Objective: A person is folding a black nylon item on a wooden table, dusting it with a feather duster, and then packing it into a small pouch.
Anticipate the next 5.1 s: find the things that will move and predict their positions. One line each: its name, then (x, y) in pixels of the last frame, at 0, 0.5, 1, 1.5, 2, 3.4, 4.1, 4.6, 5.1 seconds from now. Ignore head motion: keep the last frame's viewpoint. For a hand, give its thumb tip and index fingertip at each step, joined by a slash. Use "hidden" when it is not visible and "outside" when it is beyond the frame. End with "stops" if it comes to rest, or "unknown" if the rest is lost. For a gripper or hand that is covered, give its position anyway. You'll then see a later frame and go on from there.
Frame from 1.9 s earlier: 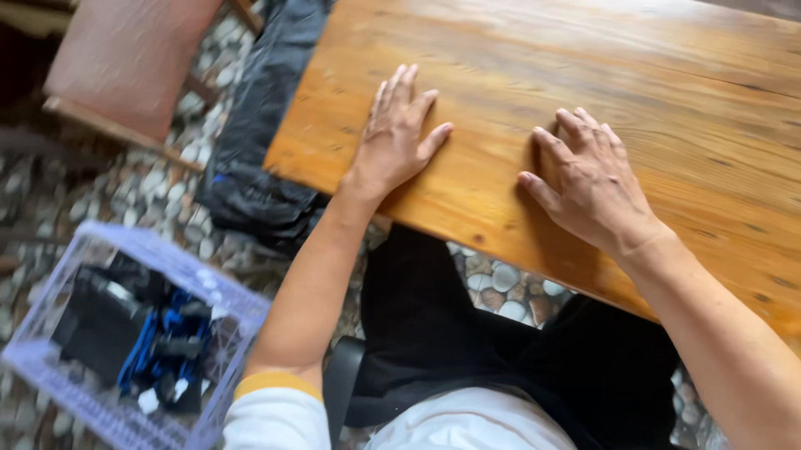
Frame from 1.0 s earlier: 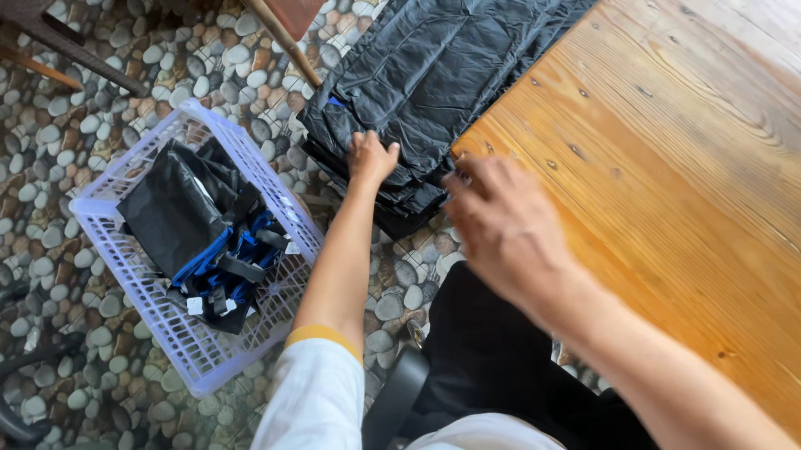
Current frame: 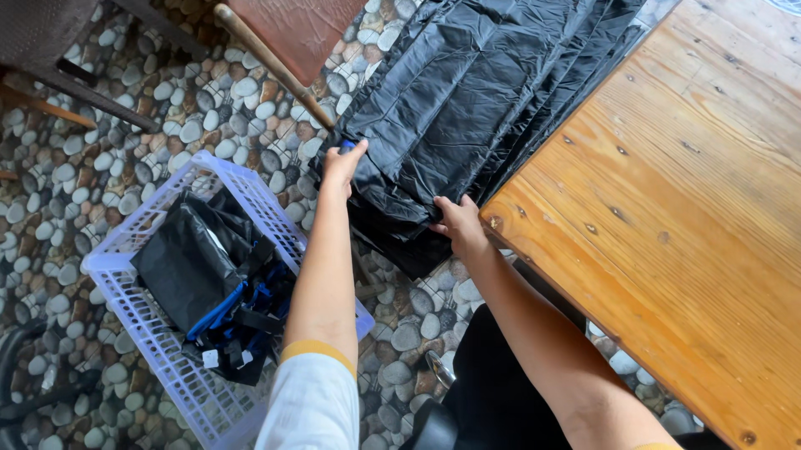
black nylon garment: (469, 85) (449, 99) (444, 92) (463, 91) (454, 91) (463, 88) (462, 71) (446, 70) (415, 87)
left hand: (373, 145)/(353, 152) (346, 166)/(324, 190) (355, 162)/(362, 180) (356, 175)/(303, 176) (435, 217)/(421, 178) (365, 159)/(342, 145) (371, 155)/(354, 164) (358, 145)/(347, 141) (333, 111)/(330, 108)
right hand: (434, 201)/(452, 201) (428, 187)/(431, 188) (428, 181)/(428, 186) (439, 202)/(462, 194) (425, 180)/(438, 171) (441, 192)/(459, 194) (431, 183)/(449, 168) (408, 193)/(432, 177) (442, 187)/(449, 191)

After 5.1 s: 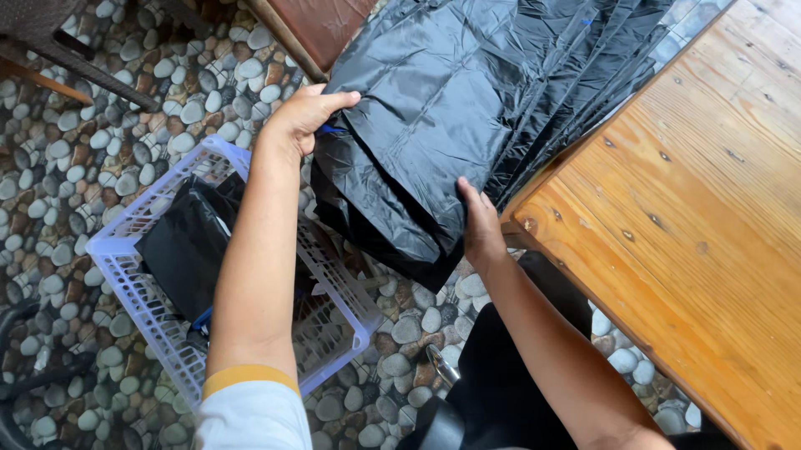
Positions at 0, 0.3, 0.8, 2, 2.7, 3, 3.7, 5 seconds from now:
black nylon garment: (444, 81) (432, 102) (433, 141) (522, 207) outside outside outside outside
left hand: (354, 101)/(349, 98) (328, 112)/(352, 112) (354, 206)/(329, 207) (134, 229)/(147, 234) outside outside outside outside
right hand: (461, 185)/(466, 189) (445, 197)/(435, 204) (406, 240)/(404, 238) (686, 239)/(664, 203) outside outside outside outside

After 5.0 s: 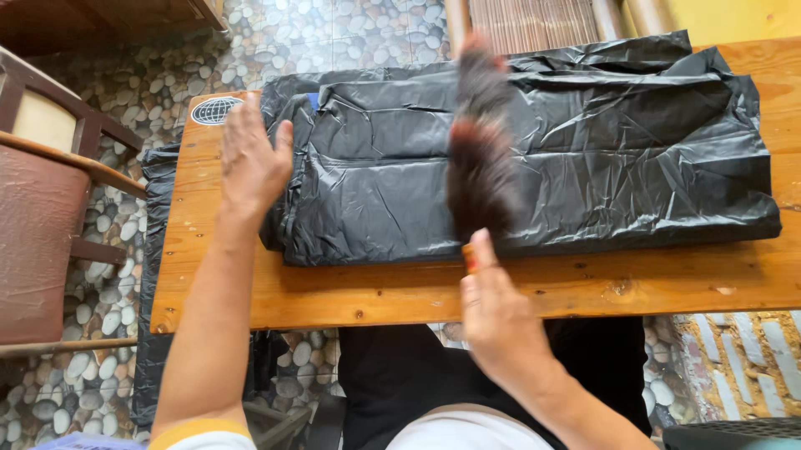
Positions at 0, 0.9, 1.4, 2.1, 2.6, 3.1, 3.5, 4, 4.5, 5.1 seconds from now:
black nylon garment: (519, 156) (519, 156) (519, 156) (525, 155) (517, 156) (512, 152) (525, 162) (509, 159) (533, 146) (523, 136)
feather duster with orange handle: (481, 162) (449, 199) outside outside stops
left hand: (289, 133)/(251, 103) (344, 165)/(308, 136) (344, 164)/(310, 137) (310, 166)/(247, 143) (351, 279)/(375, 220) (344, 253)/(372, 215) (308, 278)/(293, 206) (301, 204)/(300, 192) (300, 158)/(289, 181) (322, 138)/(302, 147)
right hand: (467, 290)/(485, 259) (512, 314)/(514, 263) outside (731, 149)/(746, 173) (626, 234)/(640, 158) (610, 247)/(552, 199) (679, 233)/(585, 197) (670, 227)/(639, 177) (795, 150)/(776, 130) (721, 114)/(739, 128)

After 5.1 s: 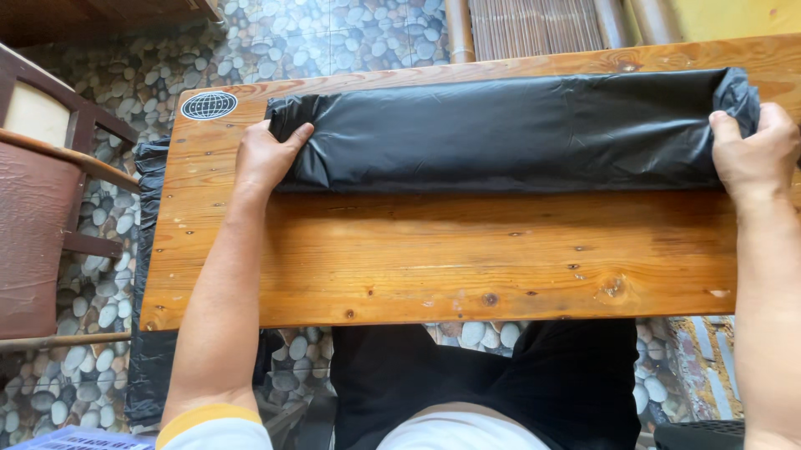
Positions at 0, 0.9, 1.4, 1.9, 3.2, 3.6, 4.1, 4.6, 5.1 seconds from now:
feather duster with orange handle: (800, 136) (800, 136) (800, 136) (800, 136) hidden (594, 161) (611, 164) (574, 184) (328, 190)
left hand: (311, 133)/(291, 142) (354, 134)/(331, 126) (350, 134)/(329, 127) (355, 117)/(338, 86) (468, 145)/(449, 105) (467, 146)/(449, 106) (465, 146)/(448, 105) (481, 103)/(454, 88) (562, 159)/(540, 144)
right hand: (714, 110)/(733, 125) (429, 155)/(435, 116) (630, 122)/(658, 95) (627, 124)/(653, 98) unknown

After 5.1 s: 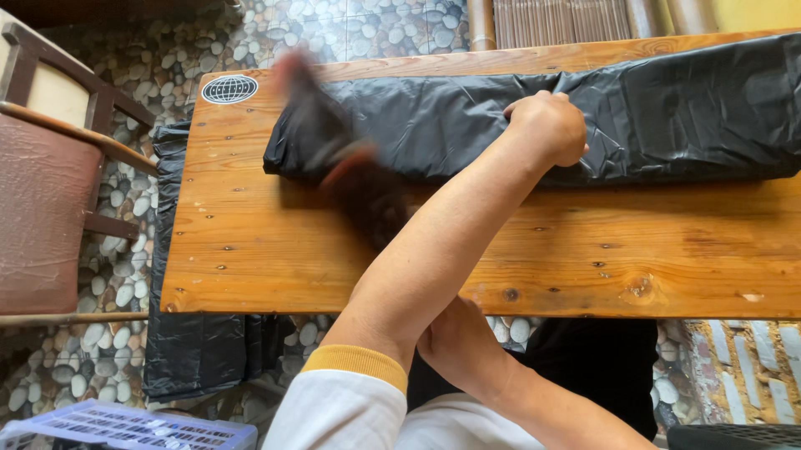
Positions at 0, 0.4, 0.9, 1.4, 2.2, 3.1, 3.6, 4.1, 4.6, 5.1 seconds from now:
feather duster with orange handle: (355, 177) (462, 168) outside outside hidden hidden hidden (717, 135) (412, 178) outside
left hand: (592, 153)/(569, 137) (587, 78)/(570, 73) (434, 108)/(417, 91) (432, 117)/(414, 97) (401, 144)/(378, 102) (370, 143)/(347, 106) (373, 140)/(348, 104) (346, 131)/(336, 108) (353, 136)/(339, 97) (358, 145)/(344, 115)
right hand: (429, 321)/(436, 332) (496, 291)/(491, 241) outside unknown

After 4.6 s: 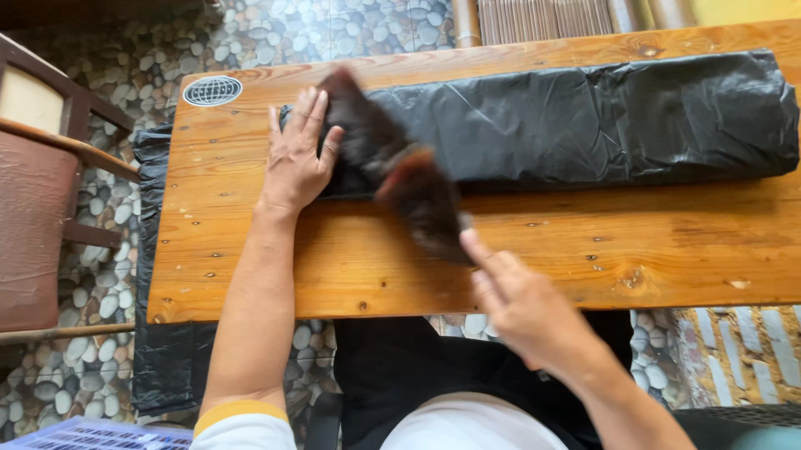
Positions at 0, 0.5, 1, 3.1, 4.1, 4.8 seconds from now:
feather duster with orange handle: (403, 181) outside outside hidden (674, 169) (536, 179)
left hand: (340, 139)/(325, 100) (346, 149)/(330, 118) (364, 140)/(340, 102) (309, 141)/(299, 124) (305, 148)/(300, 129) (304, 146)/(301, 129)
right hand: (480, 289)/(469, 242) outside unknown

